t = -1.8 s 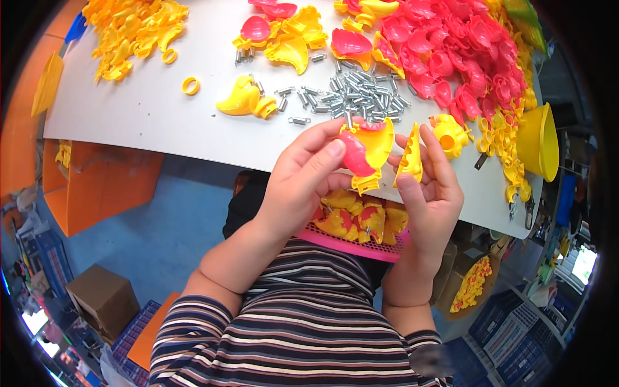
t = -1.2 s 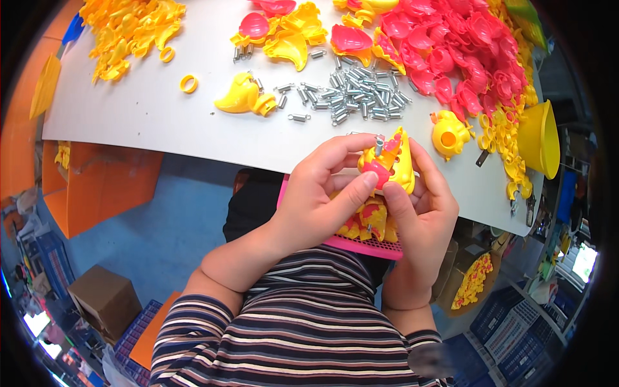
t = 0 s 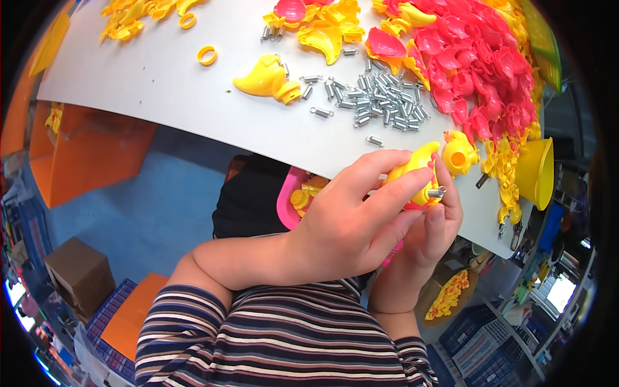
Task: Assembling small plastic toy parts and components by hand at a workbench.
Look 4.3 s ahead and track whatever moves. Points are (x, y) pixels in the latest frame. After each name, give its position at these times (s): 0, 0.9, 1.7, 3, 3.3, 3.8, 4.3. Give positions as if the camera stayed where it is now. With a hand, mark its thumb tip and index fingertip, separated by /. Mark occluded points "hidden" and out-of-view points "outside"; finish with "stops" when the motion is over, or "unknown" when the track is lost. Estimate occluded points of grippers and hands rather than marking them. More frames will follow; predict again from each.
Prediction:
yellow toy half with pink belly and spring: (416, 176) (416, 175) (388, 193) (404, 207) (393, 207) (379, 206) (396, 202)
yellow toy body half shell: (432, 177) (432, 176) (394, 181) (412, 189) (402, 193) (392, 198) (404, 190)
left hand: (405, 214)/(427, 174) (403, 213)/(425, 173) (392, 209)/(404, 168) (392, 229)/(403, 183) (378, 238)/(391, 178) (378, 227)/(399, 185) (392, 221)/(411, 183)
right hand: (439, 209)/(430, 153) (434, 210)/(432, 148) (385, 216)/(411, 163) (394, 224)/(424, 186) (389, 226)/(406, 191) (474, 166)/(480, 165) (413, 221)/(424, 191)

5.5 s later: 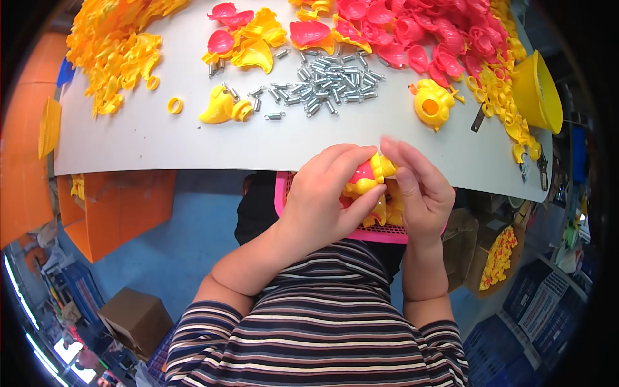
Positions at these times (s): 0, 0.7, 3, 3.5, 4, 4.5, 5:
yellow toy body half shell: hidden hidden hidden hidden (129, 23) (319, 84) (341, 98)
small metal spring: hidden hidden hidden hidden hidden (373, 103) (380, 135)
left hand: (376, 189)/(375, 152) (372, 190)/(372, 154) (212, 33)/(210, 27) (139, 42)/(129, 41) (134, 27)/(127, 27) (308, 82)/(305, 69) (340, 103)/(330, 93)
right hand: (392, 175)/(391, 151) (384, 185)/(385, 154) (373, 119)/(373, 108) (363, 119)/(363, 112) (363, 118)/(364, 111) (379, 106)/(371, 100) (388, 141)/(385, 128)

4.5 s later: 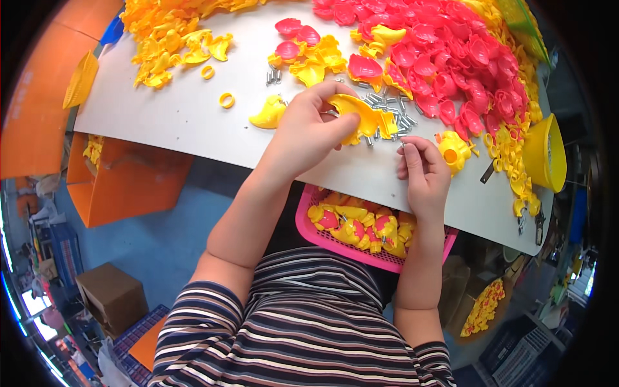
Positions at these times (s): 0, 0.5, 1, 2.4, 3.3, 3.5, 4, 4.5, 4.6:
yellow toy body half shell: (366, 118) (380, 135) (383, 147) (376, 164) (378, 181) (379, 188) (388, 167) (383, 172) (377, 160)
small metal spring: (402, 144) (406, 172) (409, 172) (395, 184) hidden hidden (400, 196) (366, 194) (377, 190)
left hand: (358, 115)/(356, 102) (379, 139)/(372, 128) (388, 151)/(385, 127) (377, 164)/(372, 146) (394, 196)/(394, 179) (394, 201)/(395, 186) (392, 186)/(391, 159) (363, 163)/(368, 156) (356, 161)/(361, 150)
right hand: (408, 148)/(401, 141) (412, 179)/(411, 167) (414, 179)/(416, 169) (396, 191)/(400, 184) (402, 204)/(405, 198) (401, 209)/(405, 205) (411, 190)/(409, 189) (439, 107)/(427, 94) (439, 108)/(425, 96)

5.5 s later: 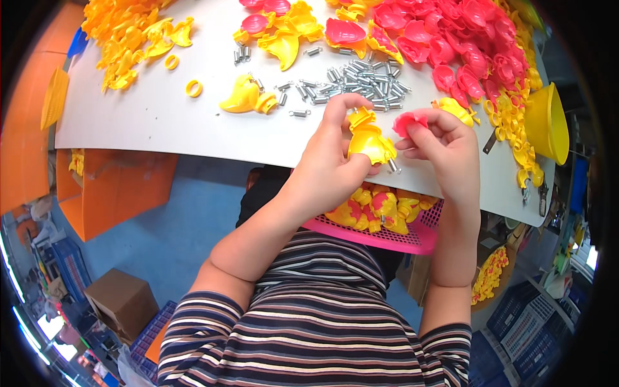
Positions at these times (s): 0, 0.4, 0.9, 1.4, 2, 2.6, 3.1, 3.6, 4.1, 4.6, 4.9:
yellow toy body half shell: (369, 139) (370, 151) (368, 148) (378, 151) (368, 151) (360, 145) (325, 132) (342, 126) (345, 142) (346, 144) (354, 147)
small metal spring: (393, 165) hidden hidden hidden hidden (342, 117) (296, 113) (309, 118) (314, 128) (316, 130) (328, 132)
pink toy belly piece: (409, 124) (388, 149) (384, 144) (393, 153) (383, 138) (337, 145) (305, 142) (325, 140) (327, 157) (327, 155) (338, 159)
yellow toy body half shell: (280, 48) (280, 48) (280, 48) (280, 48) (280, 48) (280, 48) (292, 15) (399, 145) (403, 137) stops
left hand: (367, 155)/(372, 110) (371, 147)/(366, 123) (370, 143)/(363, 119) (376, 144)/(370, 126) (371, 141)/(358, 116) (336, 143)/(343, 121) (305, 138)/(314, 110) (334, 140)/(332, 106) (336, 154)/(336, 122) (335, 158)/(337, 124) (345, 158)/(345, 125)
right hand: (413, 125)/(407, 118) (399, 150)/(405, 142) (393, 152)/(400, 143) (406, 171)/(391, 147) (398, 153)/(384, 134) (366, 44)/(367, 33) (322, 27)/(313, 16) (409, 144)/(400, 131) (442, 107)/(443, 96) (495, 130)/(495, 127) (480, 122)/(479, 117)

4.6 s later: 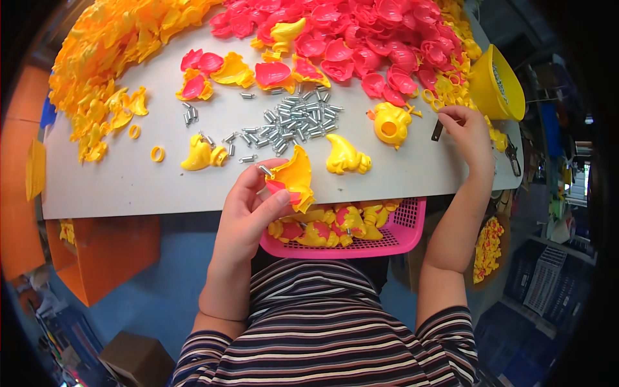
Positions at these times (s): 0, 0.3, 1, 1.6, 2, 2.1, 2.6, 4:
yellow toy body half shell: (294, 177) (302, 177) (309, 178) (311, 178) (315, 177) (314, 176) (317, 177) (325, 186)
small metal spring: (265, 171) (277, 170) (287, 167) (289, 165) (293, 162) (292, 162) (295, 163) (310, 160)
pink toy belly piece: (280, 191) (291, 192) (294, 186) (297, 187) (300, 185) (299, 184) (300, 186) (308, 182)
left hand: (285, 192)/(284, 160) (294, 189)/(292, 159) (301, 191)/(304, 165) (300, 188)/(301, 165) (303, 185)/(303, 163) (303, 185)/(303, 163) (305, 187)/(303, 164) (312, 185)/(315, 167)
right hand: (443, 116)/(444, 113) (425, 114)/(424, 110) (284, 100)/(283, 92) (361, 81)/(360, 77) (360, 78)/(359, 71) (353, 75)/(353, 67) (346, 69)/(352, 63) (344, 174)/(330, 164)

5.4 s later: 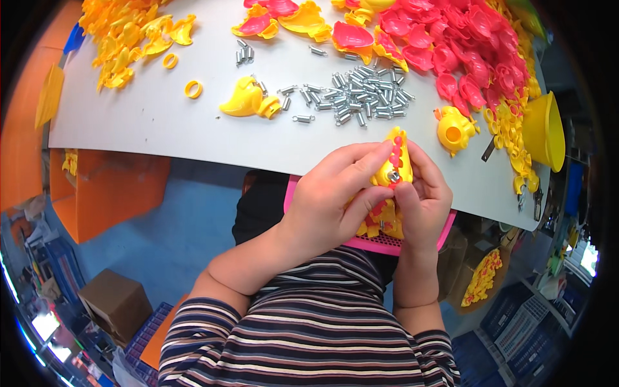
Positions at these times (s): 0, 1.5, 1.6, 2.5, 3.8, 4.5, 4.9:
yellow toy body half shell: (386, 164) (396, 199) (397, 200) (401, 192) (382, 182) (392, 194) (386, 222)
small metal spring: (394, 177) hidden hidden (372, 181) hidden hidden hidden
pink toy belly piece: (381, 193) hidden hidden (402, 186) (373, 176) hidden hidden
yellow toy body half shell: (405, 160) (402, 183) (402, 184) (403, 167) (389, 164) (392, 171) (392, 209)
yellow plastic ring: hidden hidden hidden hidden (456, 167) (414, 192) (407, 219)
left hand: (382, 192)/(393, 146) (376, 197)/(383, 179) (378, 196)/(385, 175) (383, 205)/(391, 172) (390, 191)/(397, 150) (392, 212)/(410, 170) (384, 234)/(394, 202)
right hand: (393, 181)/(402, 139) (405, 222)/(414, 170) (408, 217)/(414, 168) (385, 210)/(408, 163) (455, 174)/(459, 164) (400, 216)/(411, 178) (417, 206)/(421, 198)

